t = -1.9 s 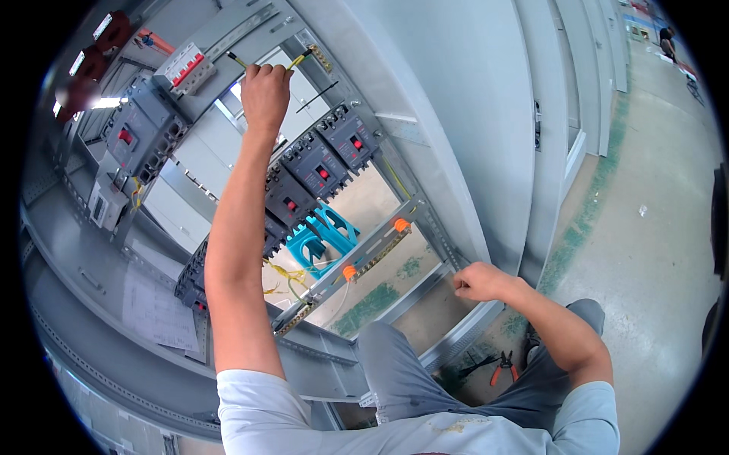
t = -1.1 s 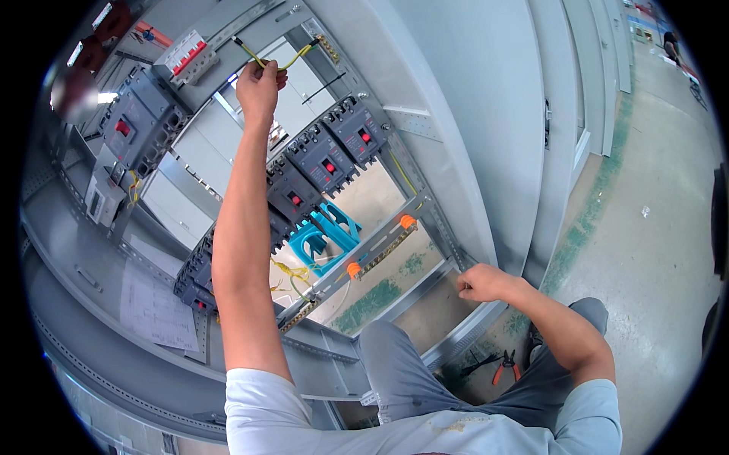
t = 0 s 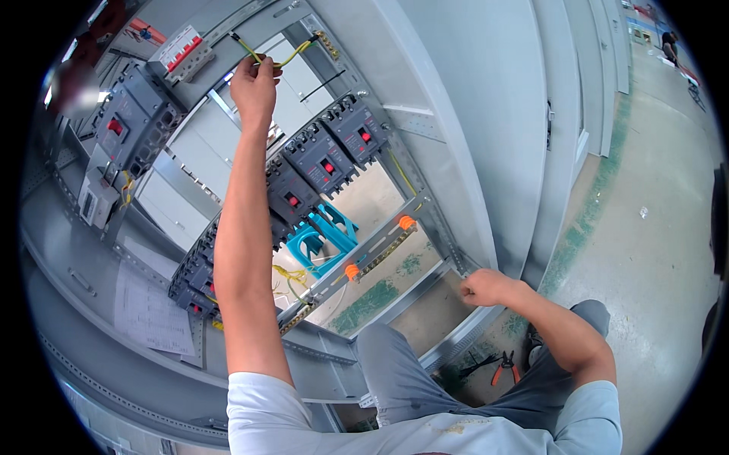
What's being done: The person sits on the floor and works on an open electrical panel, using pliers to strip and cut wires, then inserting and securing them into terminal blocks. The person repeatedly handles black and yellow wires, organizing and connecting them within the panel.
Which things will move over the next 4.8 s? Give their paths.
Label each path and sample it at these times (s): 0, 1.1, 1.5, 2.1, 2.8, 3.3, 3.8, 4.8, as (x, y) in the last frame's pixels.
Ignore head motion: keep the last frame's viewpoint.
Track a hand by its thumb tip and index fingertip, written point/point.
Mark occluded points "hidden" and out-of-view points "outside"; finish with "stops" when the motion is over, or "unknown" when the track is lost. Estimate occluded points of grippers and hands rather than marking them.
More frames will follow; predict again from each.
left hand: (268, 59)/(268, 56) (258, 44)/(259, 49) (259, 50)/(261, 55) (262, 57)/(263, 62) (249, 58)/(268, 53) (253, 53)/(265, 50) (227, 99)/(227, 82) outside
right hand: (468, 301)/(470, 296) (468, 302)/(469, 298) (469, 304)/(470, 299) (471, 302)/(473, 297) (470, 302)/(471, 296) (468, 302)/(469, 297) (472, 303)/(474, 298) (491, 307)/(490, 305)

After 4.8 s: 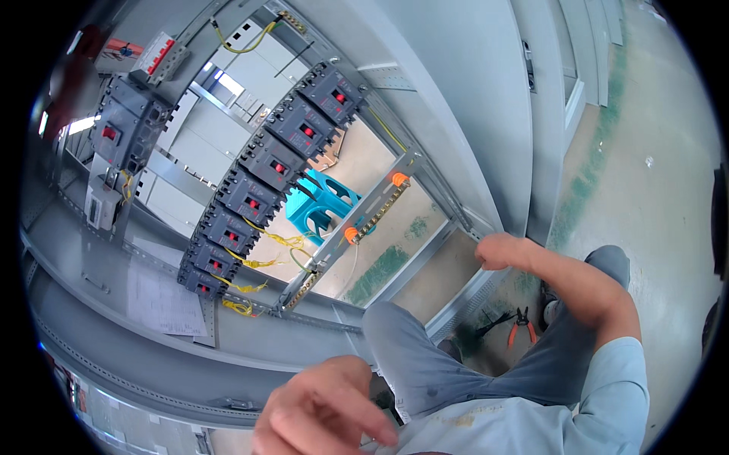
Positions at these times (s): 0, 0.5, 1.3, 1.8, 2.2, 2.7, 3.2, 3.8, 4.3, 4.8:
bundle of black cable ties: (493, 324) (493, 324) (493, 324) (481, 341) (495, 327) (476, 322) (485, 329) (471, 328) (482, 340) (482, 340)
black cable tie: hidden hidden hidden hidden hidden hidden hidden (470, 315) (405, 180) (400, 157)
left hand: outside (461, 374)/(477, 373) (443, 286)/(441, 278) (442, 296)/(441, 287) (447, 293)/(446, 285) (467, 322)/(475, 307) (495, 331)/(495, 331) (488, 325)/(488, 323) (387, 177)/(386, 173) (385, 144)/(389, 141)
right hand: (490, 266)/(488, 263) (514, 274)/(516, 274) (496, 322)/(494, 316) (485, 343)/(485, 343) (480, 342)/(480, 340) (481, 328)/(482, 326) (482, 323)/(484, 319) (468, 309)/(470, 307) (417, 191)/(417, 184) (414, 168)/(415, 166)

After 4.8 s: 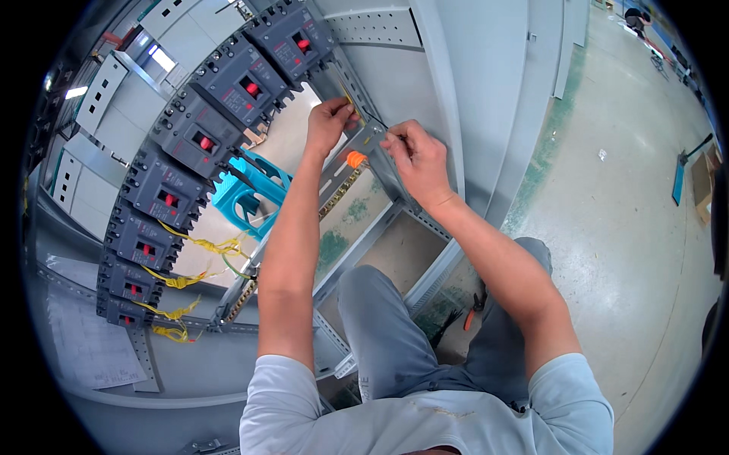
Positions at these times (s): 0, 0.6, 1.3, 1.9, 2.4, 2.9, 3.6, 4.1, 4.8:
black cable tie: (379, 122) (380, 122) (374, 115) (376, 111) (370, 110) (363, 112) (365, 115) stops
left hand: (351, 106)/(355, 103) (352, 115)/(355, 113) (356, 116)/(360, 111) (354, 121)/(350, 117) (349, 111)/(350, 113) (347, 111)/(345, 113) (339, 126)/(361, 114) (352, 122)/(357, 121) (359, 123)/(362, 124)
right hand: (395, 137)/(397, 135) (398, 135)/(398, 136) (389, 121)/(389, 122) (383, 117)/(379, 112) (380, 114)/(375, 109) (379, 119)/(370, 109) (371, 119)/(368, 112) stops

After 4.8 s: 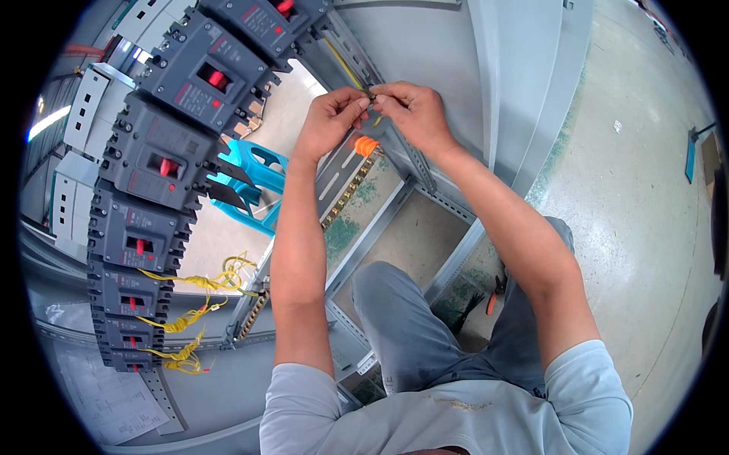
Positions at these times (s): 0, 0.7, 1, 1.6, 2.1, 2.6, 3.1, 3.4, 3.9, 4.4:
black cable tie: (371, 98) (379, 96) (376, 102) (371, 103) (377, 102) (375, 106) (378, 100) (381, 96) (375, 92) (353, 92)
left hand: (367, 102)/(370, 102) (371, 106)/(373, 97) (365, 102)/(365, 96) (364, 97)/(363, 90) (369, 104)/(369, 91) (361, 95)/(369, 89) (363, 95)/(369, 88) (367, 95)/(359, 84) (363, 92)/(363, 80) (346, 96)/(347, 86)
right hand: (382, 100)/(377, 92) (389, 102)/(388, 103) (389, 115)/(393, 114) (382, 107)/(381, 108) (389, 111)/(389, 116) (391, 117)/(391, 123) (391, 88)/(386, 91) (392, 94)/(393, 98) (380, 95)/(382, 92) (356, 108)/(358, 108)

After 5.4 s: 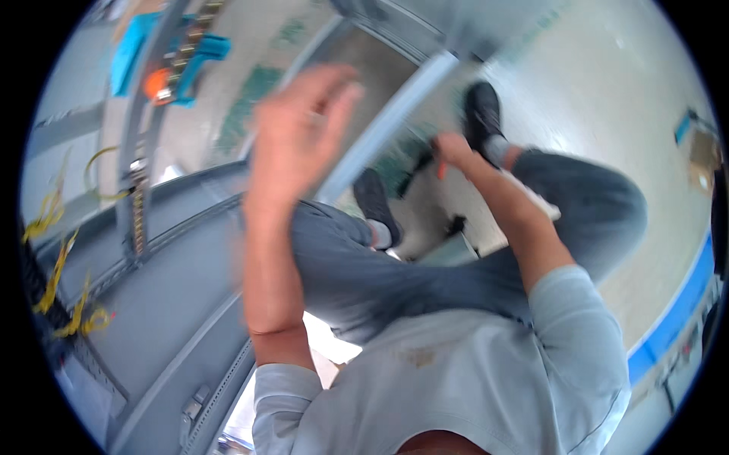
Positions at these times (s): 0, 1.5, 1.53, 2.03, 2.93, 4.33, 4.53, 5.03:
bundle of black cable ties: (415, 172) (395, 164) (394, 162) (398, 171) (376, 197) stops
black cable tie: hidden hidden hidden (420, 187) (361, 118) (238, 70) (231, 71) (219, 75)
left hand: (352, 94)/(350, 78) (407, 151)/(411, 165) (404, 149)/(412, 163) (401, 145)/(413, 162) (174, 79)/(183, 52) (172, 89)/(183, 60) (173, 88)/(180, 64) (196, 77)/(199, 62)
right hand: (439, 155)/(437, 149) (438, 120)/(447, 116) (434, 129)/(444, 125) (423, 200)/(436, 195) (387, 160)/(398, 167) (254, 81)/(254, 82) (241, 80)/(240, 79) (221, 78)/(220, 74)

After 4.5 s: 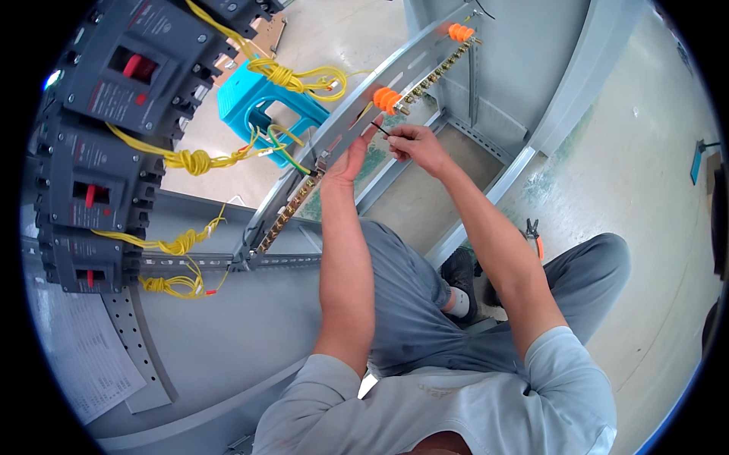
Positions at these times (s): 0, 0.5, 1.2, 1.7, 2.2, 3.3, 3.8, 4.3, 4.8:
black cable tie: (383, 130) (369, 129) (364, 137) (365, 139) (371, 143) (355, 124) (361, 128) stops
left hand: (349, 118)/(353, 102) (357, 122)/(357, 111) (356, 123)/(345, 107) (358, 124)/(341, 109) (338, 117)/(345, 103) (342, 111)/(348, 97) (329, 128)/(333, 117) (338, 138)/(339, 130) (359, 137)/(357, 128)
right hand: (392, 139)/(387, 139) (373, 133)/(367, 130) (366, 133)/(361, 134) (370, 132)/(366, 129) (389, 144)/(390, 145) (361, 125)/(363, 126) (386, 134)/(385, 135) (388, 133)/(383, 136) (381, 140)/(378, 140)

